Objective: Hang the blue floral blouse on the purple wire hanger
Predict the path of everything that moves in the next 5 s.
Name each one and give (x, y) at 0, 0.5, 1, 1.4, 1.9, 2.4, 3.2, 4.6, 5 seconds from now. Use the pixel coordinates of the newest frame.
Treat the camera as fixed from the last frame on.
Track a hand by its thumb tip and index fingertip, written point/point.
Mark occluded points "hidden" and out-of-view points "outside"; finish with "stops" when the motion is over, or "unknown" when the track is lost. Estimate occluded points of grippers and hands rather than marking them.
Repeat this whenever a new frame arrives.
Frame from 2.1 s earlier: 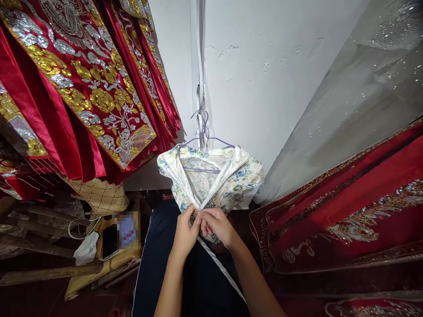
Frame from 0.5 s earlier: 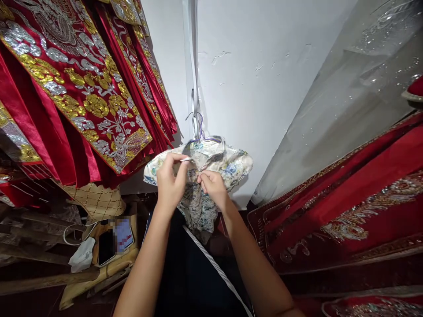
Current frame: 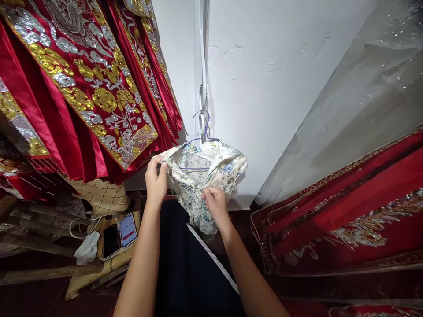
blue floral blouse: (202, 180) (211, 182) (213, 186) (212, 183) (213, 180) (220, 191) (210, 225) (198, 200) (202, 203)
purple wire hanger: (202, 148) (202, 148) (202, 148) (202, 148) (202, 148) (202, 148) (202, 148) (202, 148) (235, 151)
left hand: (164, 164)/(166, 163) (178, 168)/(183, 150) (179, 158)/(180, 155) (179, 162)/(175, 148) (163, 166)/(165, 161) (180, 188)/(182, 180) (206, 207)/(209, 205) (168, 192)/(166, 188) (179, 169)/(180, 163)
right hand: (204, 192)/(203, 200) (217, 199)/(216, 207) (220, 199)/(218, 207) (209, 208)/(211, 219) (208, 201)/(207, 210) (214, 206)/(213, 216) (201, 192)/(193, 197) (224, 174)/(225, 177) (220, 184)/(216, 185)

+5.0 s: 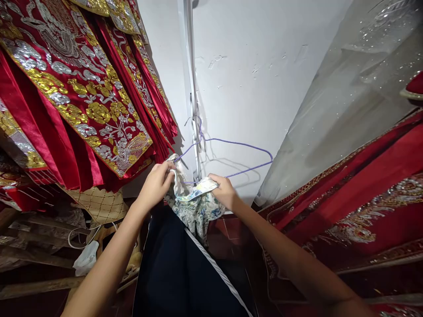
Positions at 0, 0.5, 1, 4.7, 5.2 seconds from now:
blue floral blouse: (196, 207) (202, 200) (209, 195) (225, 187) (172, 250)
purple wire hanger: (218, 157) (214, 155) (213, 151) (227, 136) (173, 197)
left hand: (173, 175)/(174, 169) (169, 168)/(174, 166) (171, 168)/(175, 168) (181, 154)/(183, 152) (176, 201)/(183, 198)
right hand: (213, 188)/(210, 189) (228, 177)/(225, 160) (242, 168)/(246, 149) (284, 168)/(287, 158) (199, 242)/(186, 214)

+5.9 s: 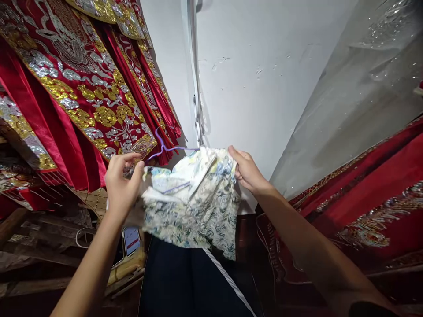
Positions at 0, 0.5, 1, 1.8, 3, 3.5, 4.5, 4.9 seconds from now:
blue floral blouse: (192, 201) (209, 190) (206, 184) (202, 185) (211, 193) (205, 193) (207, 190) (204, 192)
purple wire hanger: (169, 160) (198, 146) stops
left hand: (145, 165)/(143, 159) (197, 190)/(198, 189) (210, 208)/(208, 218) (207, 211)/(211, 219) (194, 172)/(196, 172) (192, 174)/(190, 174) (198, 170)/(201, 177) (199, 171)/(198, 178)
right hand: (228, 147)/(230, 162) (263, 158)/(261, 171) (220, 210)/(218, 218) (207, 214)/(209, 214) (213, 174)/(210, 160) (195, 174)/(195, 177) (202, 171)/(201, 174) (199, 172)/(200, 175)

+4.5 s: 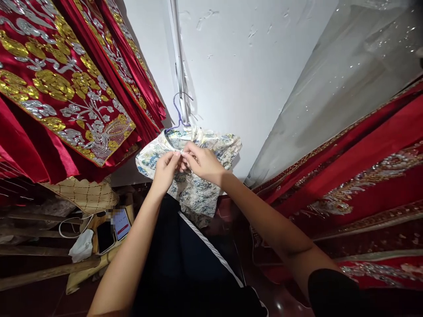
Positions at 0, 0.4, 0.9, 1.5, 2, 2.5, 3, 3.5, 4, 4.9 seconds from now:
blue floral blouse: (192, 174) (188, 176) (189, 174) (190, 170) (203, 177) (213, 200) (209, 240) (198, 250) (170, 239) (178, 205)
left hand: (181, 153)/(185, 161) (182, 154)/(183, 162) (184, 156)/(185, 163) (190, 171)/(188, 180) (171, 157)/(156, 139) (182, 169)/(180, 166) (192, 196)/(194, 219) (196, 211)/(195, 204) (175, 207)/(176, 201) (154, 211)/(155, 213)
right hand: (186, 154)/(185, 158) (183, 155)/(184, 159) (186, 155)/(186, 158) (195, 138)/(197, 143) (258, 167)/(256, 177) unknown

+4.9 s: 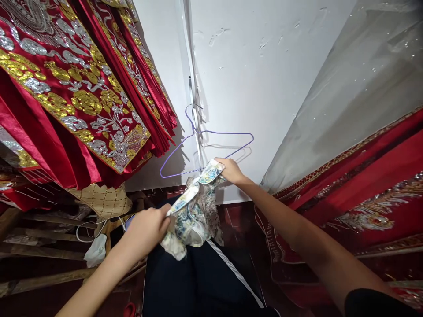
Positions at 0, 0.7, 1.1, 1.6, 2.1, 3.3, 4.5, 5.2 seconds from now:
blue floral blouse: (192, 211) (196, 196) (205, 188) (207, 181) (210, 185) (198, 197) (224, 175) (189, 178)
purple wire hanger: (204, 150) (215, 149) (203, 145) (199, 141) (203, 140) (180, 168) (220, 123) (195, 126)
left hand: (168, 218)/(169, 220) (166, 157)/(173, 153) (161, 156)/(165, 162) (150, 150)/(151, 152) (156, 164)/(153, 171) (158, 157)/(160, 161) (161, 164)/(182, 165) (182, 197)/(181, 193)
right hand: (216, 168)/(216, 171) (218, 178)/(219, 180) (245, 153)/(258, 127) unknown

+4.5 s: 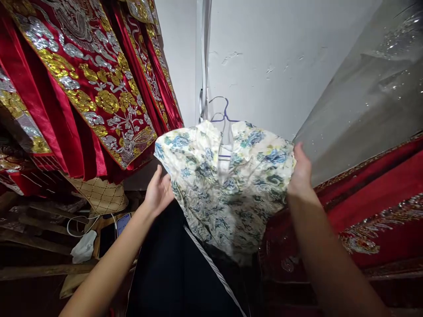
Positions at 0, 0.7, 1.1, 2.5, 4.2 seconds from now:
blue floral blouse: (223, 185) (189, 184) (191, 185) (210, 180) (203, 227)
purple wire hanger: (225, 137) (204, 136) stops
left hand: (165, 167)/(184, 170) (180, 202)/(179, 197) (184, 205)/(184, 201) (198, 199)/(201, 191) (205, 199)/(210, 195)

